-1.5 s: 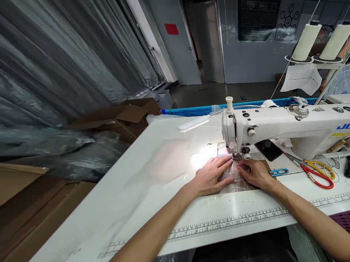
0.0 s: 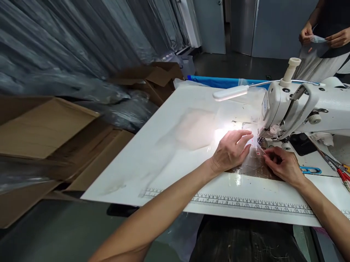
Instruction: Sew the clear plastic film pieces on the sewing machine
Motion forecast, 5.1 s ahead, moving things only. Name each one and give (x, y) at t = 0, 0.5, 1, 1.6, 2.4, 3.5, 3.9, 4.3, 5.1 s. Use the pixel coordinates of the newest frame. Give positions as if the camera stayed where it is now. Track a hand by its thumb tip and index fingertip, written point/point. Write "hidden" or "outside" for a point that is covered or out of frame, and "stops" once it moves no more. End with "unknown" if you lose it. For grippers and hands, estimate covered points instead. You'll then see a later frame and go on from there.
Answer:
clear plastic film piece: (250, 156) (252, 156) (252, 157) (252, 156) (253, 157) (251, 158) (250, 154) (251, 152) (250, 148)
left hand: (250, 144)/(254, 138) (256, 158)/(253, 159) (255, 158)/(251, 161) (256, 159)/(253, 161) (255, 159)/(252, 161) (255, 162)/(252, 163) (254, 154)/(253, 152) (254, 155)/(253, 151) (255, 150)/(255, 145)
right hand: (264, 155)/(261, 155) (270, 151)/(264, 151) (263, 157)/(256, 151) (265, 158)/(257, 153) (267, 156)/(257, 151) (265, 162)/(256, 160) (266, 163)/(256, 160) (265, 164)/(256, 160) (264, 161)/(257, 156)

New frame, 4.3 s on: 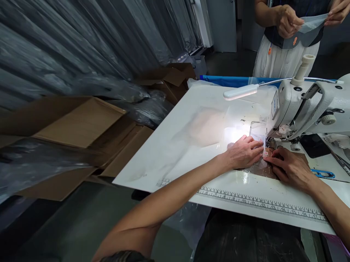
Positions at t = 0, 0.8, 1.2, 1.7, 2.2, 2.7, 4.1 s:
clear plastic film piece: (259, 151) (258, 147) (259, 146) (258, 146) (260, 143) (259, 142) (258, 139)
right hand: (273, 164)/(264, 159) (272, 161)/(264, 155) (273, 162)/(265, 156) (273, 161)/(265, 158) (271, 161)/(264, 154) (271, 161)/(265, 154) (281, 149)/(278, 150)

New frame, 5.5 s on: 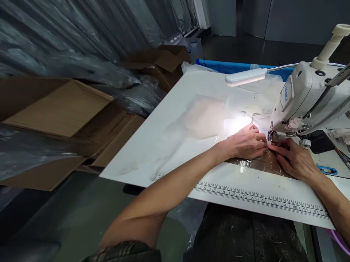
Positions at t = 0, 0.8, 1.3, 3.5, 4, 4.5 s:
clear plastic film piece: (260, 131) (260, 128) (260, 127) (256, 125) hidden hidden
left hand: (266, 147)/(260, 148) (263, 148)/(257, 144) (265, 147)/(262, 138) unknown
right hand: (276, 152)/(268, 145) (274, 154)/(267, 144) (286, 134)/(285, 146) (349, 185)/outside outside outside/(339, 198)

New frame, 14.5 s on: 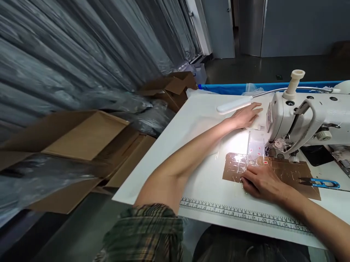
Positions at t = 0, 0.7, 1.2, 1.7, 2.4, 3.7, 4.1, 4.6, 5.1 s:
clear plastic film piece: hidden hidden hidden (196, 157) (253, 164) (262, 179) (249, 163) (257, 169) (257, 166)
left hand: (258, 116)/(259, 114) (258, 130)/(263, 125) (171, 142)/(177, 138) (191, 178)/(187, 180) (250, 161)/(252, 158) (255, 160)/(251, 163) (260, 145)/(257, 143) (258, 176)/(254, 177) (256, 170)/(256, 171)
right hand: (244, 178)/(248, 184) (256, 180)/(256, 183) unknown

